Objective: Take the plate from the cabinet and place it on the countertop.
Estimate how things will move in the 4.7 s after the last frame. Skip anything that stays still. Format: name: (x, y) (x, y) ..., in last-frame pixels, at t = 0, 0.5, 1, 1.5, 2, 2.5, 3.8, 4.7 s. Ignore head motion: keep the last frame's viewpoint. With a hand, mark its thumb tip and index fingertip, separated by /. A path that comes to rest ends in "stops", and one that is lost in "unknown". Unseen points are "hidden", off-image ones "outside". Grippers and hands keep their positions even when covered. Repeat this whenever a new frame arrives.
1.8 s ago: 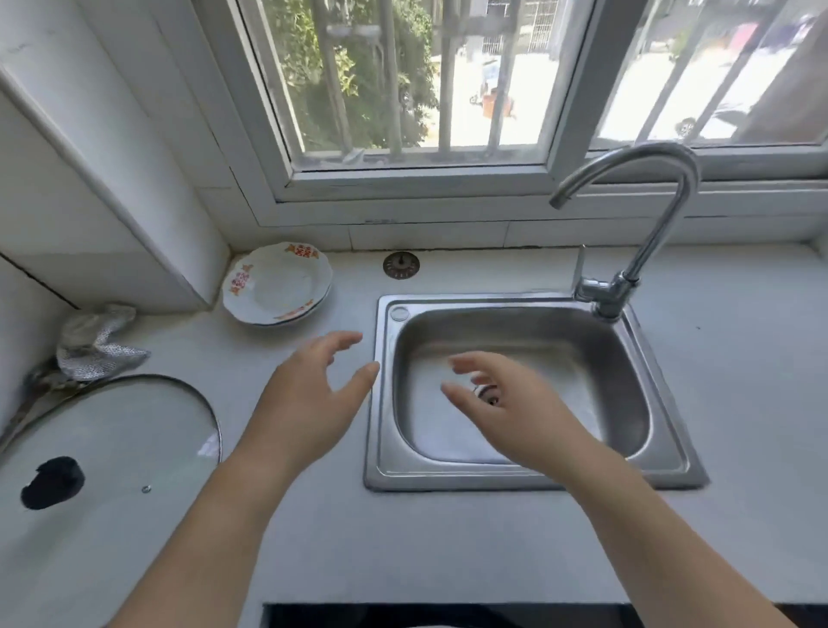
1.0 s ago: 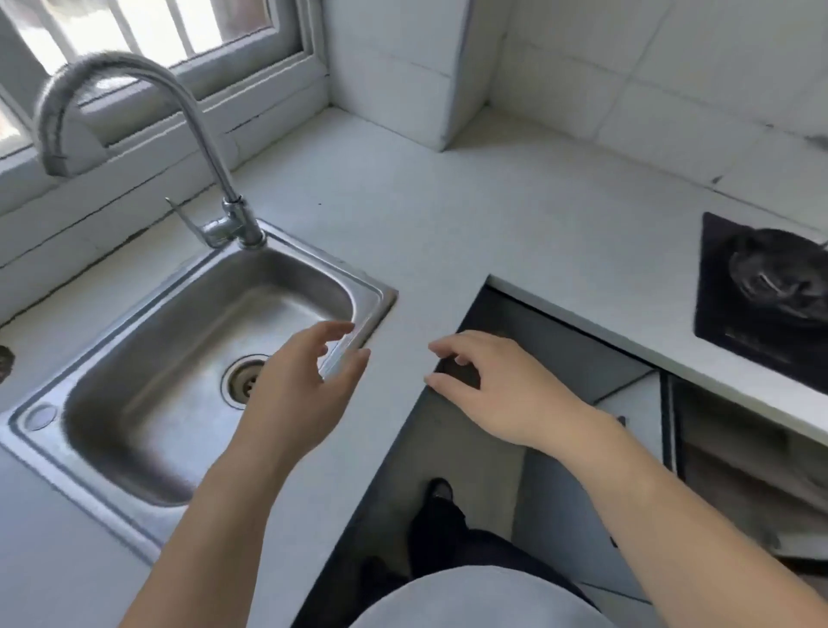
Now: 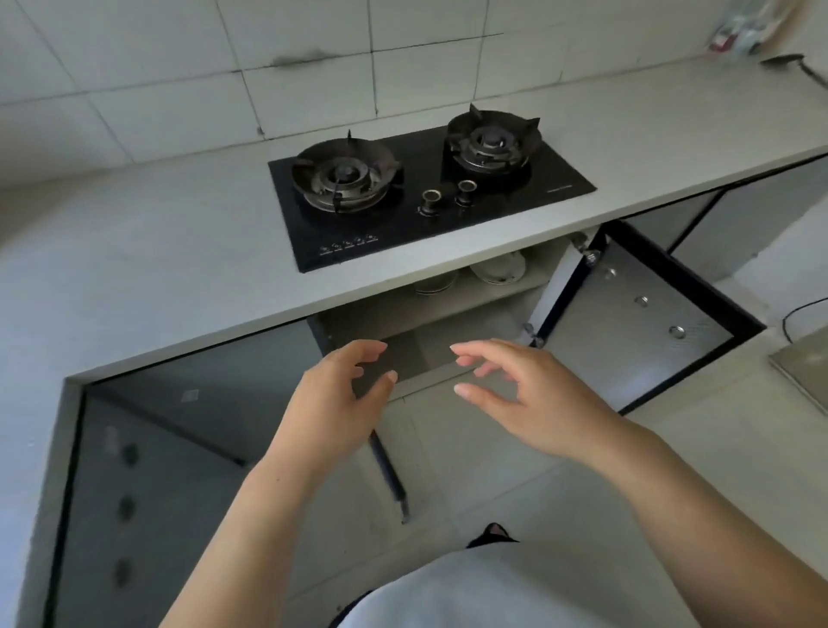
left hand: (393, 365)/(390, 336) (573, 285)/(568, 267) (620, 247)/(615, 235) (582, 214)/(577, 205) (557, 233)/(545, 224) (490, 293)/(480, 283) (438, 294)/(435, 286) (437, 295)/(433, 293)
right hand: (456, 384)/(444, 346) (646, 286)/(628, 261) (669, 250)/(658, 236) (620, 217)/(607, 210) (592, 220)/(573, 215) (509, 291)/(497, 284) (448, 294)/(444, 287) (451, 290)/(447, 288)

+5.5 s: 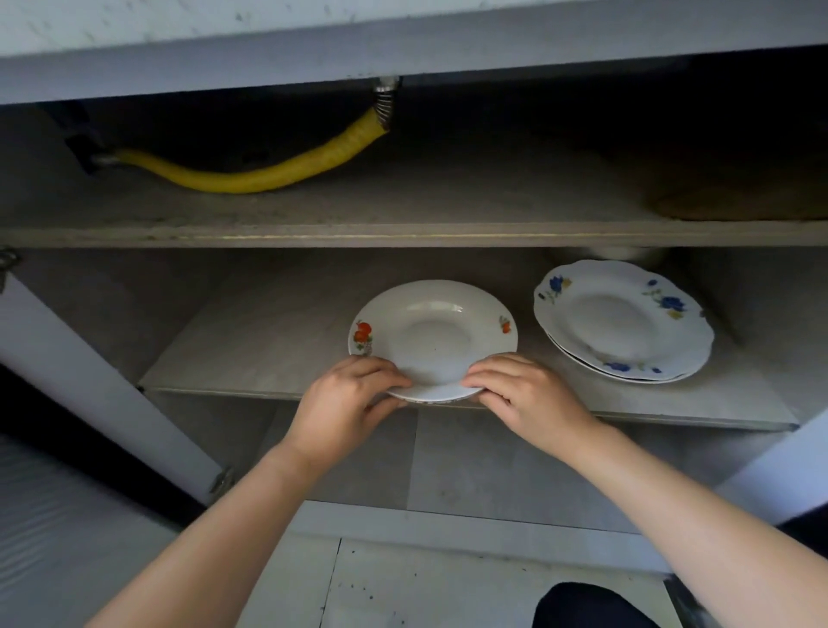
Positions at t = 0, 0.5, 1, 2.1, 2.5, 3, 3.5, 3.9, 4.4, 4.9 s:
white plates with red fruit pattern: (432, 339) (438, 352) (441, 358) (443, 369) (441, 370) (408, 405) (302, 461) outside hidden hidden
left hand: (403, 401)/(406, 387) (414, 419)/(413, 405) (412, 425)/(412, 411) (374, 386)/(373, 359) (378, 384)/(372, 346) (334, 430)/(335, 385) (206, 500)/(207, 432) outside unknown
right hand: (478, 392)/(467, 384) (485, 401)/(482, 396) (499, 410)/(492, 401) (508, 378)/(515, 338) (509, 368)/(508, 338) (482, 396)/(475, 363) (387, 444)/(383, 392) (133, 537)/(184, 417) unknown

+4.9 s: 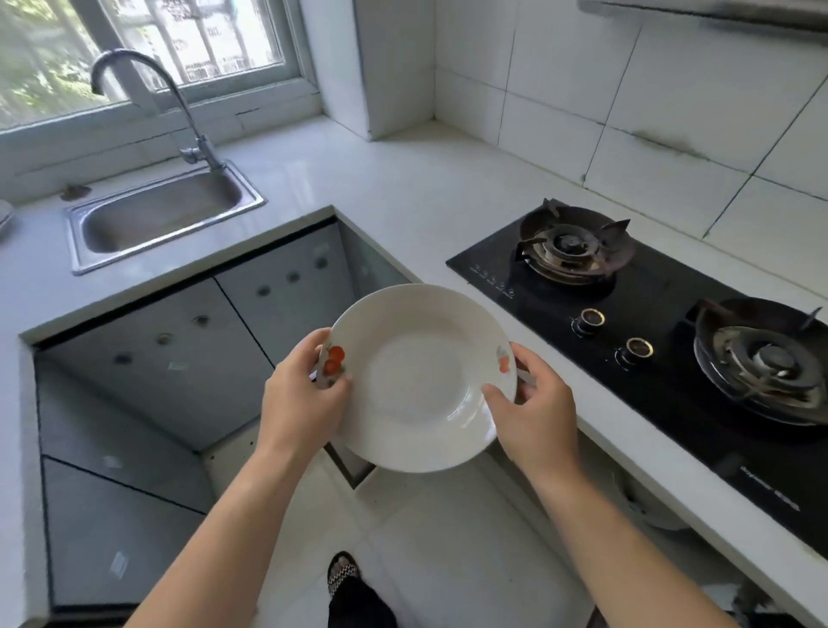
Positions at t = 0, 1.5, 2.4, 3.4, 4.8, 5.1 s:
white plates with red fruit pattern: (417, 378) outside (21, 208) outside outside outside
left hand: (342, 373)/(347, 335) outside outside outside outside outside
right hand: (486, 391)/(492, 349) (44, 289)/(53, 259) (66, 193)/(64, 171) (32, 163)/(1, 144) outside outside

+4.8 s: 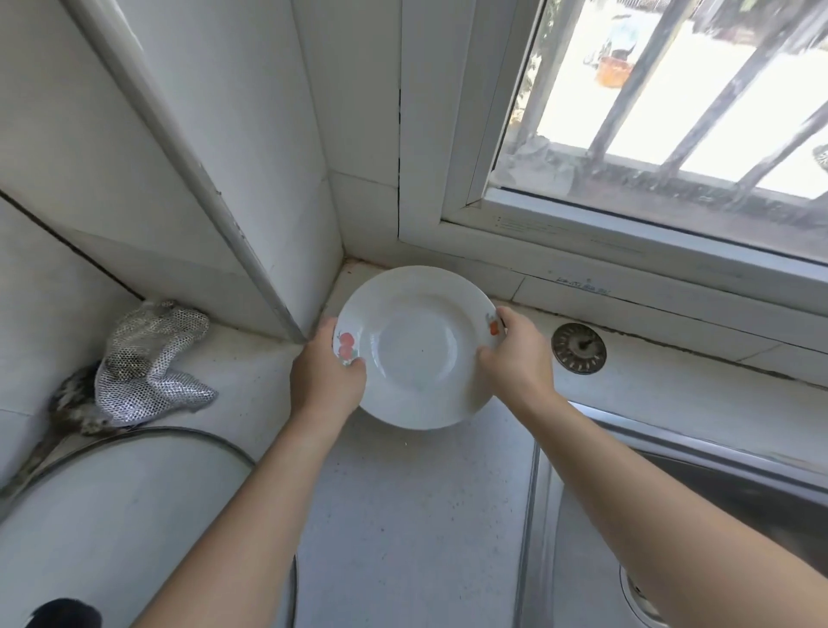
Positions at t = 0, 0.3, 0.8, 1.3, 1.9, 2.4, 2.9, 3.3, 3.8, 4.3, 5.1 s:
left hand: (351, 358)/(354, 333) (353, 351)/(353, 330) (366, 353)/(356, 328) (393, 381)/(366, 322) outside outside unknown
right hand: (491, 351)/(486, 331) (487, 350)/(482, 332) (483, 348)/(482, 325) (474, 377)/(494, 328) outside outside unknown

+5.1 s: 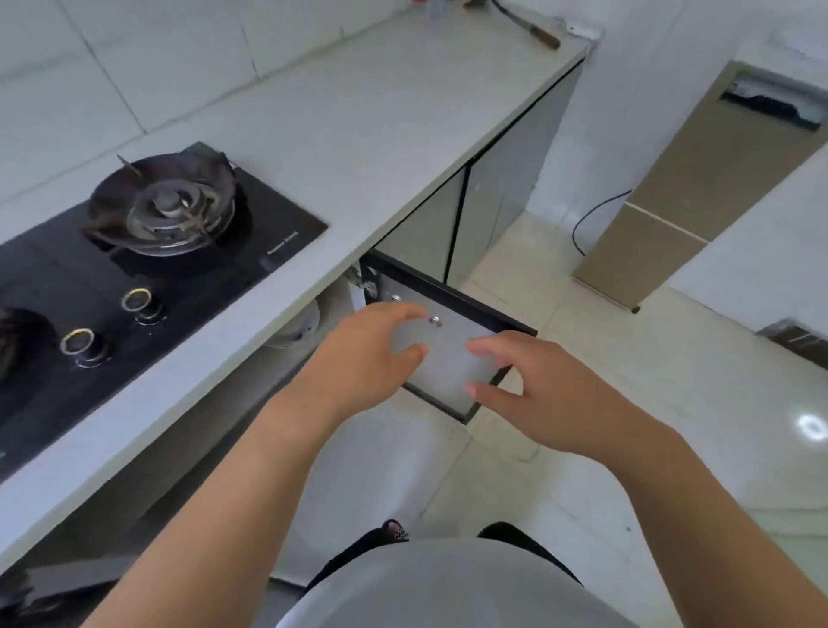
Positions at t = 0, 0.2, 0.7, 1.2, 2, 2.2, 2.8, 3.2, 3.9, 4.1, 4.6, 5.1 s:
left hand: (427, 337)/(429, 298) (345, 328)/(336, 295) (333, 328)/(317, 311) (299, 355)/(290, 343) (298, 361)/(290, 351) (295, 357)/(287, 344) (293, 348)/(289, 338) (295, 346)/(291, 343) (305, 355)/(297, 346) (298, 348)/(287, 342) (277, 347)/(261, 337) (278, 360)/(258, 349)
right hand: (462, 377)/(461, 334) (395, 345)/(383, 308) (369, 301)/(345, 284) (328, 333)/(315, 322) (314, 347)/(308, 341) (312, 344)/(305, 336) (311, 333)/(304, 328) (312, 334)/(307, 332) (319, 343)/(313, 336) (317, 341)/(312, 330) (315, 328)/(315, 305) (312, 339)/(309, 314)

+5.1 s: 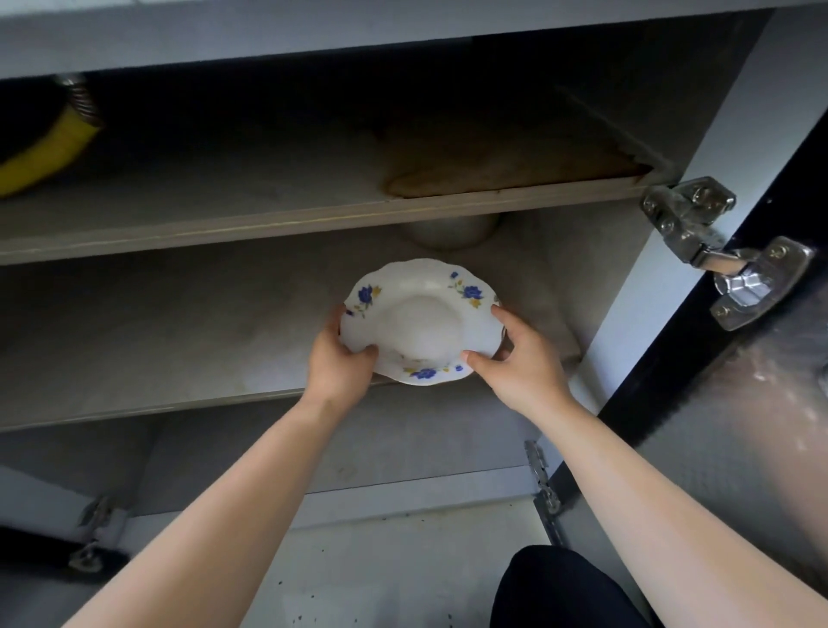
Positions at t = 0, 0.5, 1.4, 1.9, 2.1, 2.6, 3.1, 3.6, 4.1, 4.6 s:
scalloped plates with blue flowers: (422, 321) (414, 320) (406, 341) (365, 396) (330, 414) outside hidden hidden hidden hidden
left hand: (373, 345)/(358, 301) (370, 341)/(345, 303) (361, 367)/(339, 324) (318, 431)/(290, 378) (284, 455)/(255, 403) outside unknown
right hand: (463, 352)/(490, 304) (468, 334)/(478, 307) (468, 356)/(470, 321) (442, 400)/(437, 361) (414, 415)/(404, 376) (222, 533)/(184, 452) unknown

